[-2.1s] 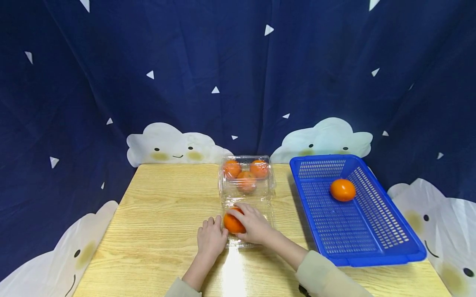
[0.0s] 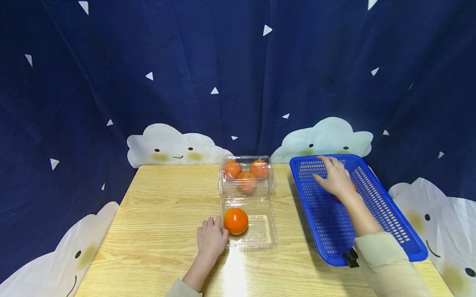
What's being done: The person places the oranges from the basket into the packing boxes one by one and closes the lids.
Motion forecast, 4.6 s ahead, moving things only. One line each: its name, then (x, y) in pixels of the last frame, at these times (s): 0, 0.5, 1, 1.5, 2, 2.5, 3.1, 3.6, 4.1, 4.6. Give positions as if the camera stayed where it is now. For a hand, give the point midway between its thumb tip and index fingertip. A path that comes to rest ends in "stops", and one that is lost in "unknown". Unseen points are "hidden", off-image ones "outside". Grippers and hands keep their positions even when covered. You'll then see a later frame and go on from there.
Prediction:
orange: (343, 191) (343, 191) (343, 191) (343, 191) (340, 190) (340, 189) (339, 189) (338, 185) (332, 176) (324, 166)
right hand: (319, 166) (329, 167) (337, 171) (341, 179) (340, 183) (340, 185) (340, 186) (338, 181) (333, 172) (325, 164)

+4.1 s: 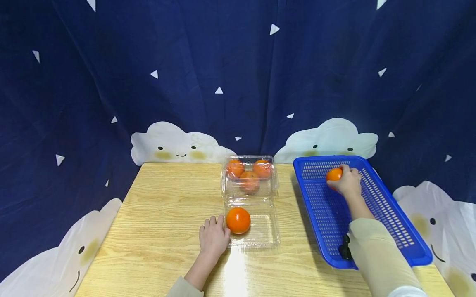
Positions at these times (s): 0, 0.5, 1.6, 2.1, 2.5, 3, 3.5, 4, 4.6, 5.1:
orange: (336, 177) (328, 167) (301, 165) (289, 174) (282, 181) (273, 193) (265, 204) (261, 214) (260, 219) (260, 222)
right hand: (337, 174) (329, 165) (302, 164) (289, 174) (280, 181) (272, 193) (264, 205) (259, 215) (257, 220) (258, 222)

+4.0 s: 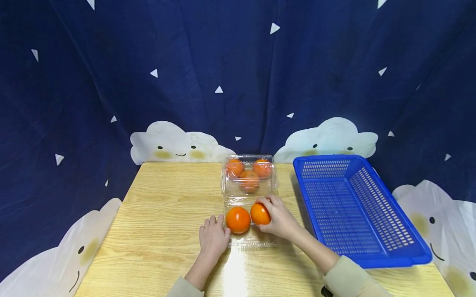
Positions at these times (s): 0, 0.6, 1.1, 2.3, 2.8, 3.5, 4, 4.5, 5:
orange: (261, 214) (260, 219) (260, 222) (260, 227) stops
right hand: (259, 214) (257, 219) (258, 221) (257, 226) (257, 226) (262, 199) (273, 180) (279, 172) (278, 170)

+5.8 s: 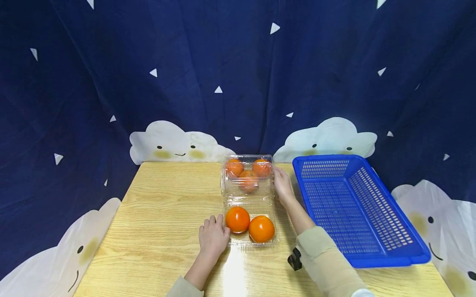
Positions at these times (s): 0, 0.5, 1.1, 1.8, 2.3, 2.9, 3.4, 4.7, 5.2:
left hand: (226, 223) (226, 223) (226, 223) (226, 223) (226, 223) (225, 221) (219, 210) (227, 202) (230, 209)
right hand: (276, 168) (274, 168) (274, 169) (276, 176) (277, 181) (278, 187) (280, 191) (280, 203) (279, 211)

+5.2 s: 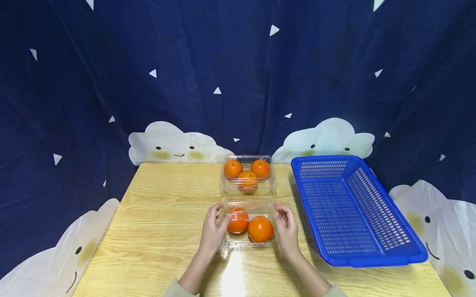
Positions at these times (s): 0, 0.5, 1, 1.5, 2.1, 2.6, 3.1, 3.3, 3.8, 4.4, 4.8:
left hand: (229, 209) (231, 216) (232, 223) (232, 228) (230, 230) (224, 231) (228, 242) (229, 243) (228, 245) (228, 244) (225, 242)
right hand: (278, 211) (274, 219) (272, 226) (272, 232) (275, 233) (279, 229) (276, 241) (274, 242) (275, 244) (275, 244) (279, 238)

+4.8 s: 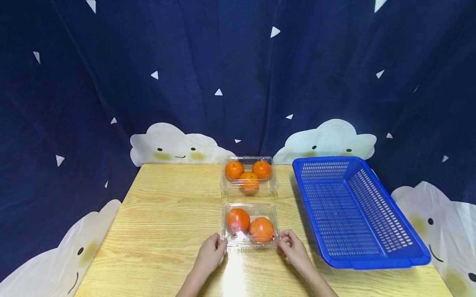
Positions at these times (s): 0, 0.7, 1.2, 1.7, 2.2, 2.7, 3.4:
orange: (239, 221) (239, 221) (239, 221) (239, 219) (239, 213) (239, 208) hidden
orange: (262, 230) (262, 230) (262, 230) (262, 227) (261, 221) (261, 216) hidden
clear plastic box with hinged lid: (251, 225) (250, 226) (250, 225) (251, 223) (250, 218) (250, 213) hidden
left hand: (226, 244) (237, 232) (241, 233) (241, 230) (241, 223) (241, 218) unknown
right hand: (280, 239) (267, 233) (264, 235) (264, 232) (264, 226) (264, 221) unknown

